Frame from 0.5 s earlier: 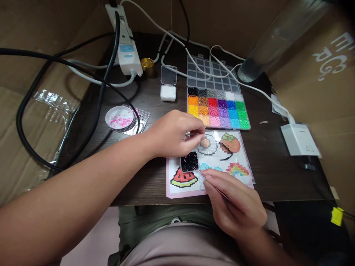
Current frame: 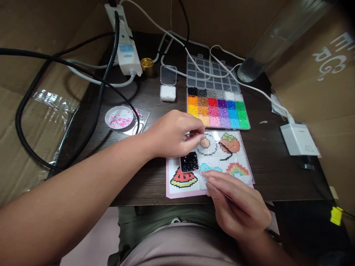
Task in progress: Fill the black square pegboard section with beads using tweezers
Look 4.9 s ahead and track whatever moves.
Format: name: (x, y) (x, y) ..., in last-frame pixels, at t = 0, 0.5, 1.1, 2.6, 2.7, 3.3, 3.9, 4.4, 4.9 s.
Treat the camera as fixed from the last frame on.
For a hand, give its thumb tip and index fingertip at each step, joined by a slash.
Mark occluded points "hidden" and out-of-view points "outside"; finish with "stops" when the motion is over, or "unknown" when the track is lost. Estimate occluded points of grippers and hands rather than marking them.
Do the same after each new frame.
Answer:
pink tweezers: (223, 192) (263, 177) (253, 177) (225, 188) (224, 188) (224, 188) (262, 180) (253, 178) (252, 178)
right hand: (211, 188)/(208, 181) (245, 172)/(247, 167) (239, 171)/(236, 168) (214, 186)/(211, 181) (214, 186)/(211, 180) (213, 185)/(209, 179) (242, 175)/(246, 169) (237, 172)/(236, 167) (237, 172)/(236, 168)

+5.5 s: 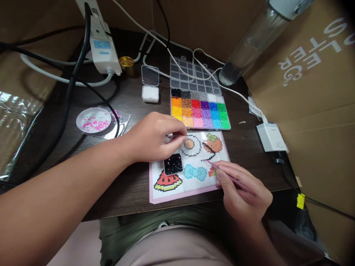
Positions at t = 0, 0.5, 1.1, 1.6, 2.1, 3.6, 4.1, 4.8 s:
pink tweezers: (231, 177) (233, 179) (203, 192) (204, 190) (202, 189) (202, 190) (201, 190) (235, 180)
right hand: (218, 173)/(217, 168) (219, 175)/(219, 169) (194, 189)/(188, 184) (193, 189)/(188, 184) (192, 187)/(186, 183) (192, 187)/(186, 183) (193, 186)/(184, 184) (219, 176)/(221, 171)

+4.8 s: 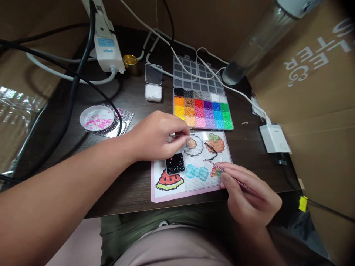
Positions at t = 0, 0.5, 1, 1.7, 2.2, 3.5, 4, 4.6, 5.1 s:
pink tweezers: (237, 181) (235, 177) (233, 176) (233, 176) (244, 179) (239, 183) (238, 182) (236, 181) (234, 181)
right hand: (222, 176)/(224, 172) (221, 173)/(221, 169) (220, 172)/(219, 168) (220, 172)/(219, 168) (229, 175)/(235, 168) (227, 177)/(227, 170) (225, 176)/(225, 170) (223, 175)/(223, 172) (222, 176)/(221, 172)

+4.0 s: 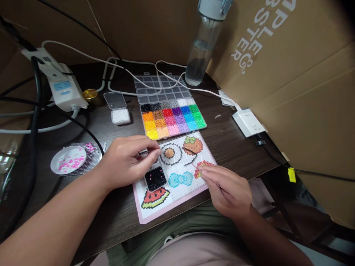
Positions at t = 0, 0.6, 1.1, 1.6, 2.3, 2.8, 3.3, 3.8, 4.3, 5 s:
pink tweezers: (216, 181) (213, 181) (212, 181) (211, 181) (210, 181) (210, 182) (213, 184) (188, 194) (180, 200) (181, 198)
right hand: (205, 178)/(200, 174) (204, 178)/(198, 176) (203, 178)/(198, 177) (203, 180)/(197, 180) (202, 180)/(195, 180) (202, 181)/(194, 181) (204, 183)/(199, 181) (179, 193)/(170, 192) (174, 199)/(163, 201) (175, 198)/(165, 201)

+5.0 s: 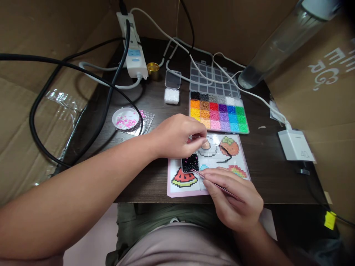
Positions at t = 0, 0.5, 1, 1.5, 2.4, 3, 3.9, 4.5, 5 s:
pink tweezers: (217, 185) (219, 186) (262, 181) (248, 178) stops
right hand: (207, 183)/(203, 180) (208, 182)/(204, 180) (239, 175)/(243, 170) (234, 171)/(233, 169) (232, 173)/(229, 169) stops

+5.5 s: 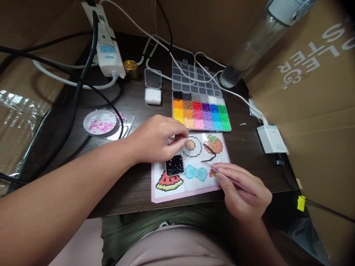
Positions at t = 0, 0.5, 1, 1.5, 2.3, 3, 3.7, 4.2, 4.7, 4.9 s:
pink tweezers: (231, 179) (252, 181) (248, 170) (247, 182) (243, 172) (207, 190) (203, 186) stops
right hand: (217, 176)/(217, 172) (244, 177)/(246, 170) (240, 166)/(240, 160) (233, 172)/(236, 171) (229, 169)/(237, 162) (196, 189)/(192, 183) (190, 184)/(185, 182) stops

